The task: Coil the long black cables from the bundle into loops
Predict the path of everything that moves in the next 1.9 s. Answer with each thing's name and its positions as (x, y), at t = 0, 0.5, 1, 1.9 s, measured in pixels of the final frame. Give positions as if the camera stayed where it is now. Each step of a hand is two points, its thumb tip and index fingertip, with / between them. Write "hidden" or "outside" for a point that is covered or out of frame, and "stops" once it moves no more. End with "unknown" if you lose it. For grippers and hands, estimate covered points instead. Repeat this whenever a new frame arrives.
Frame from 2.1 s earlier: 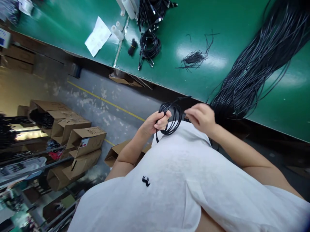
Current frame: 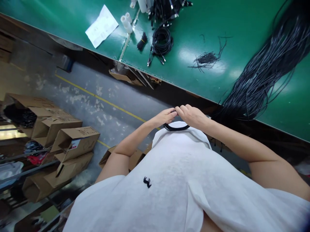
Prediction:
black cable with plugs: (176, 124) (178, 114) (175, 89) (189, 79)
left hand: (178, 111)/(177, 116) (176, 103)/(178, 108) (172, 85)/(172, 94) (188, 73)/(186, 81)
right hand: (182, 113)/(179, 113) (183, 105)/(181, 103) (204, 74)/(201, 77) (201, 89)/(200, 93)

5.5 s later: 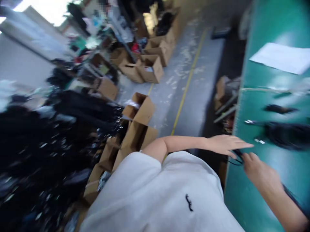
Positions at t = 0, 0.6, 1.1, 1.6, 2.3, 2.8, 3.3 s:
black cable with plugs: (237, 157) (253, 155) (253, 167) (267, 165) outside (291, 133) (306, 136)
left hand: (240, 161)/(250, 153) (232, 167)/(239, 173) (241, 174)/(247, 173) (257, 174)/(259, 174) (306, 138)/(301, 143) (274, 117)/(277, 115) (273, 116)/(271, 110)
right hand: (248, 158)/(246, 163) (246, 169)/(241, 166) (250, 170)/(243, 170) (252, 174)/(249, 179) (257, 189)/(245, 187) (221, 180)/(214, 178) (213, 194)/(205, 189)

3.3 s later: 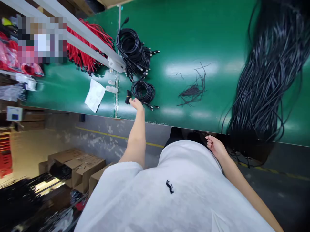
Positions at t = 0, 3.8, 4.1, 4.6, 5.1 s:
black cable with plugs: hidden (241, 117) (189, 130) (184, 145) (186, 145)
left hand: (137, 97)/(134, 97) (161, 150)/(160, 153) (166, 147)/(169, 149) (184, 144)/(180, 148) (183, 160)/(185, 156)
right hand: (207, 136)/(206, 139) outside (242, 145)/(248, 144) (218, 166)/(221, 164) (211, 116)/(213, 117)

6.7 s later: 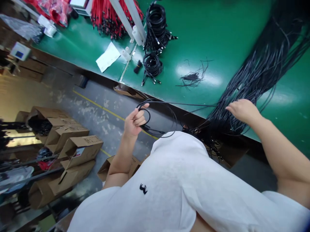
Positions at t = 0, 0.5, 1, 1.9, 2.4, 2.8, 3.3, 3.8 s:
black cable with plugs: (159, 117) (195, 107) (192, 67) (171, 113) (151, 121) (170, 119) (151, 114) (176, 120)
left hand: (140, 107)/(147, 106) (147, 129)/(148, 127) (148, 123)/(145, 124) (165, 112)/(164, 119) (140, 112)/(143, 117) (168, 121)/(167, 126) (133, 108)/(138, 109) (179, 119)/(176, 121)

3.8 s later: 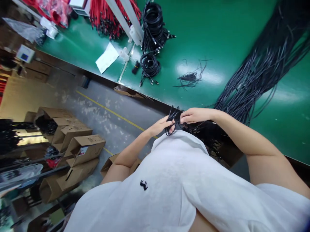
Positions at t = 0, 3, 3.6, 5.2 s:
black cable with plugs: (174, 121) outside stops
left hand: (174, 121)/(173, 123) (191, 120)/(190, 115) (178, 124)/(174, 128) (207, 160)/(207, 135)
right hand: (181, 122)/(184, 125) outside (183, 136)/(180, 128) unknown

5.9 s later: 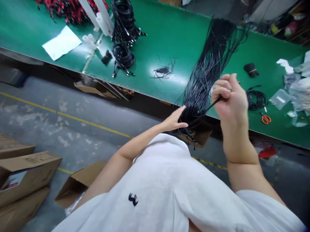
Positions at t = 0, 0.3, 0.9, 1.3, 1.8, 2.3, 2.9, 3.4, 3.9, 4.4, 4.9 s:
black cable with plugs: (209, 108) (205, 95) (151, 105) (158, 119) (156, 110) (154, 101) (108, 108) (167, 124) (153, 127) (145, 120) (134, 117)
left hand: (192, 127)/(191, 112) (164, 115)/(163, 119) (131, 102)/(141, 102) (147, 118)/(151, 113) (152, 109)/(158, 112) (144, 110)/(150, 110) (73, 104)/(90, 112) (155, 116)/(159, 121) (136, 114)/(140, 122) (127, 111)/(136, 110) (125, 110)/(134, 113)
right hand: (234, 65)/(233, 75) (253, 65)/(248, 71) (172, 115)/(171, 116) (174, 115)/(178, 117) (174, 98)/(177, 102) (196, 89)/(201, 92) (194, 92)/(199, 98) (163, 100)/(166, 105) (173, 103)/(173, 107) (175, 108)/(175, 111) (186, 107)/(191, 110)

